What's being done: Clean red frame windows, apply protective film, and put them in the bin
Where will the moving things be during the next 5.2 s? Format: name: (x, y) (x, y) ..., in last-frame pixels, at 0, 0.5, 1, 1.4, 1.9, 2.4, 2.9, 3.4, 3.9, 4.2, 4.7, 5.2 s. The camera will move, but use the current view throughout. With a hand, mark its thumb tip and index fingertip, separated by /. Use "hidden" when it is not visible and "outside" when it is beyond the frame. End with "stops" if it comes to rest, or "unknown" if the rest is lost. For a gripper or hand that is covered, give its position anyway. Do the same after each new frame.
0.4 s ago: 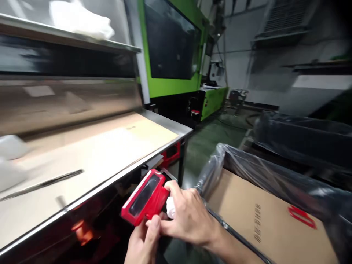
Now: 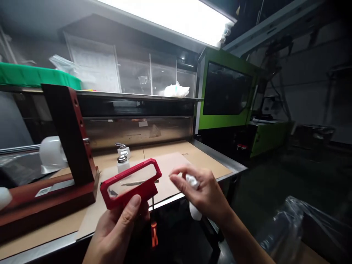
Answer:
red plastic frame with clear window: (132, 186) (107, 154) (95, 131) (78, 118) (59, 100) (63, 72) (56, 64) (64, 79) (48, 48) (49, 57) (43, 57) (22, 68)
white wiping cloth: (194, 197) (171, 159) (144, 155) (125, 161) (143, 145) (140, 149) (139, 143) (139, 144) (130, 139) (130, 138) (122, 148) (123, 141)
clear protective film: (131, 181) (108, 148) (94, 124) (76, 112) (54, 90) (57, 58) (48, 49) (56, 67) hidden (40, 41) hidden (7, 50)
left hand: (142, 196)/(146, 194) (111, 172)/(118, 182) (100, 141)/(120, 153) (91, 127)/(109, 132) (75, 116)/(95, 133) (73, 92)/(96, 120) (60, 82)/(98, 113) (66, 99)/(97, 119) (52, 72)/(93, 96) (61, 86)/(94, 105) (48, 79)/(92, 107) (13, 85)/(50, 113)
right hand: (169, 181)/(168, 180) (140, 132)/(142, 130) (118, 145)/(112, 150) (94, 150)/(89, 152) (115, 69)/(115, 101) (130, 50)/(132, 85) (122, 34)/(133, 75) (108, 48)/(115, 78) unknown

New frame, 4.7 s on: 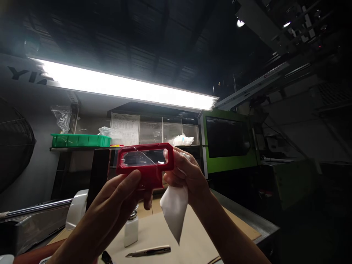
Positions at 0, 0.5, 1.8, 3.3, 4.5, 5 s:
red plastic frame with clear window: (145, 163) (131, 164) (139, 137) (139, 137) (148, 144) (165, 145)
white wiping cloth: (175, 206) (176, 203) (158, 200) (170, 185) (178, 192) (187, 193)
clear protective film: (144, 158) (129, 159) (139, 131) (136, 131) (142, 143) hidden
left hand: (143, 170)/(154, 180) (129, 174)/(133, 184) unknown
right hand: (172, 151)/(169, 162) (165, 149)/(157, 158) (151, 156)/(154, 152) (148, 154)/(147, 153) (161, 149)/(163, 160) (178, 149)/(180, 161)

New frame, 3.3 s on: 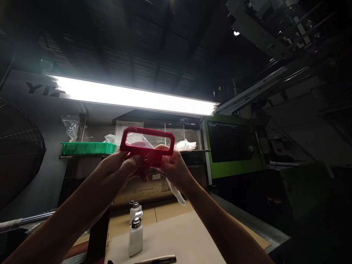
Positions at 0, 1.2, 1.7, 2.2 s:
red plastic frame with clear window: (147, 146) (154, 152) (170, 153) (156, 164)
white wiping cloth: (175, 191) (183, 197) (191, 198) (178, 176)
clear protective film: (144, 141) (149, 151) hidden hidden
left hand: (144, 158)/(150, 163) (149, 170)/(153, 163) unknown
right hand: (154, 161)/(153, 160) (166, 157)/(168, 167) (182, 156)/(184, 167) (165, 170)/(167, 179)

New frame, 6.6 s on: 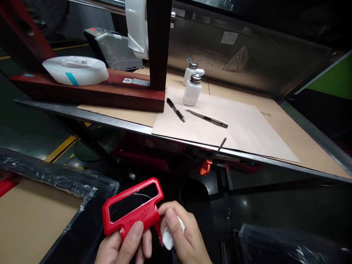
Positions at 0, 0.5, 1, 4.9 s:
red plastic frame with clear window: (134, 208) (119, 204) (125, 185) hidden
white wiping cloth: (172, 234) (158, 230) (150, 229) hidden
right hand: (166, 211)/(153, 220) (174, 193)/(156, 183) (146, 224)/(144, 226) unknown

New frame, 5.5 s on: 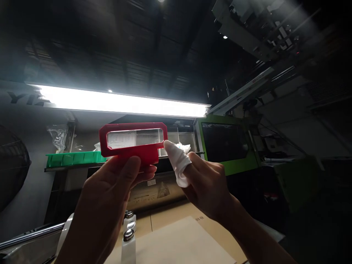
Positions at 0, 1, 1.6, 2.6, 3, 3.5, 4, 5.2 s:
red plastic frame with clear window: (134, 143) (133, 144) (132, 148) (133, 149) (133, 150) (137, 151) (140, 153) (136, 151)
white wiping cloth: (178, 160) (163, 152) (176, 142) (173, 142) (168, 145) (154, 166) (138, 173) (173, 173)
left hand: (143, 155)/(143, 156) (139, 158)/(139, 157) (136, 161)/(138, 161) (136, 160)/(141, 164) (137, 161)/(142, 162) (142, 162)/(143, 165) (148, 174)/(142, 169) (138, 164)/(140, 165)
right hand: (184, 168)/(170, 161) (169, 157)/(160, 148) (178, 150)/(171, 143) (177, 149)/(166, 134) (174, 151)/(162, 139) (158, 171)/(144, 156) (144, 180)/(135, 170) (163, 158)/(177, 172)

